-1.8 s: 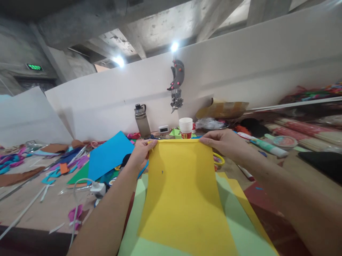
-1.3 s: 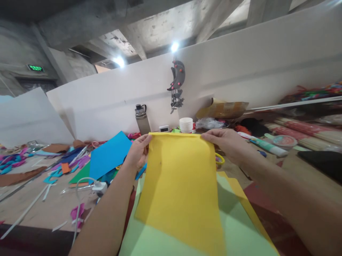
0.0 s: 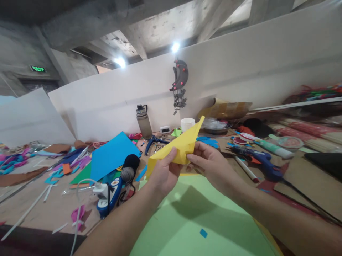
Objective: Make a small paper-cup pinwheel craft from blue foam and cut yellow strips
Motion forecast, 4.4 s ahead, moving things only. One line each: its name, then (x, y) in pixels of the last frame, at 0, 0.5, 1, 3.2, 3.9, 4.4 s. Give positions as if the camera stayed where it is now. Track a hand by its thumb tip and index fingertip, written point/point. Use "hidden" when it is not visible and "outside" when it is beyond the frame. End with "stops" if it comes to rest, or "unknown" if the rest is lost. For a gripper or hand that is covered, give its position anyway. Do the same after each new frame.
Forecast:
yellow paper sheet: (177, 148) (154, 132) (149, 131) (146, 129) (151, 130) (147, 132)
scissors with red and yellow handles: (206, 160) (197, 159) (198, 152) hidden hidden (193, 159)
left hand: (174, 147)/(178, 142) (151, 137)/(151, 132) (153, 141)/(150, 136) (156, 136)/(162, 129) (157, 137)/(162, 134) (149, 134)/(151, 133)
right hand: (185, 155)/(184, 149) (206, 166)/(202, 162) (194, 156)/(192, 142) unknown

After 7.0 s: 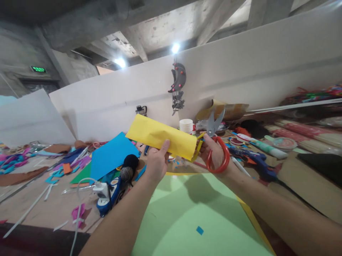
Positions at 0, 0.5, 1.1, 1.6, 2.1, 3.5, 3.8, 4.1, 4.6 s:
yellow paper sheet: (163, 137) (174, 130) (176, 141) (172, 147) (174, 145) (184, 142) (181, 142) (181, 141) (178, 141)
scissors with red and yellow handles: (212, 140) (210, 142) (209, 144) (197, 151) (197, 152) (193, 159) (194, 160) (195, 160) (190, 154)
left hand: (169, 139)/(167, 132) (164, 144)/(164, 133) (162, 149)/(162, 145) (160, 148)/(164, 144) (163, 154)/(168, 145) (171, 156)/(168, 155) (167, 152)/(164, 153) (165, 150)/(162, 150) (170, 155)/(165, 151)

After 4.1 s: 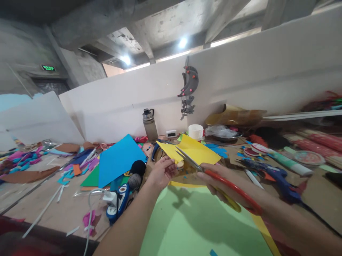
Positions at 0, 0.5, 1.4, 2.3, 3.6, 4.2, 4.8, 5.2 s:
scissors with red and yellow handles: (211, 178) (205, 171) (214, 191) (210, 188) hidden (208, 187) stops
left hand: (175, 161)/(172, 159) (181, 166)/(175, 160) stops
right hand: (197, 177)/(206, 182) (191, 171)/(200, 175) (197, 191)/(200, 189) (193, 190)/(199, 191) unknown

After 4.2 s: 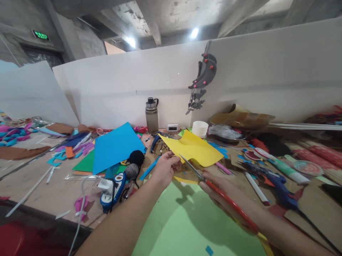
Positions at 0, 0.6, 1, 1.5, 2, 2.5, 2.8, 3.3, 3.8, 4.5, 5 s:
right hand: (198, 182)/(195, 183) (196, 180)/(195, 183) (197, 182)/(201, 191) (197, 183)/(198, 188) (199, 184)/(197, 188) (196, 182)/(204, 193) (197, 183)/(201, 190) (198, 185)/(203, 193) (195, 181)/(207, 194) (198, 184)/(203, 193) (195, 182)/(207, 195)

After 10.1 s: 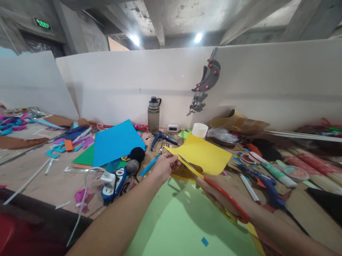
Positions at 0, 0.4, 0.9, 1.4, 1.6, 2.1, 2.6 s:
scissors with red and yellow handles: (206, 182) (207, 182) (207, 185) (214, 187) (215, 188) (210, 184) (207, 180)
left hand: (179, 155)/(176, 156) (179, 156)/(176, 156) (175, 154)/(174, 155) (173, 152)/(171, 154) (171, 152)/(170, 153) (179, 157)/(177, 158) (179, 157)/(175, 158)
right hand: (195, 178)/(200, 192) (195, 178)/(202, 193) (197, 182)/(212, 194) (212, 191)/(206, 192) (215, 194)/(202, 189) (201, 184)/(200, 189) (195, 177)/(196, 184)

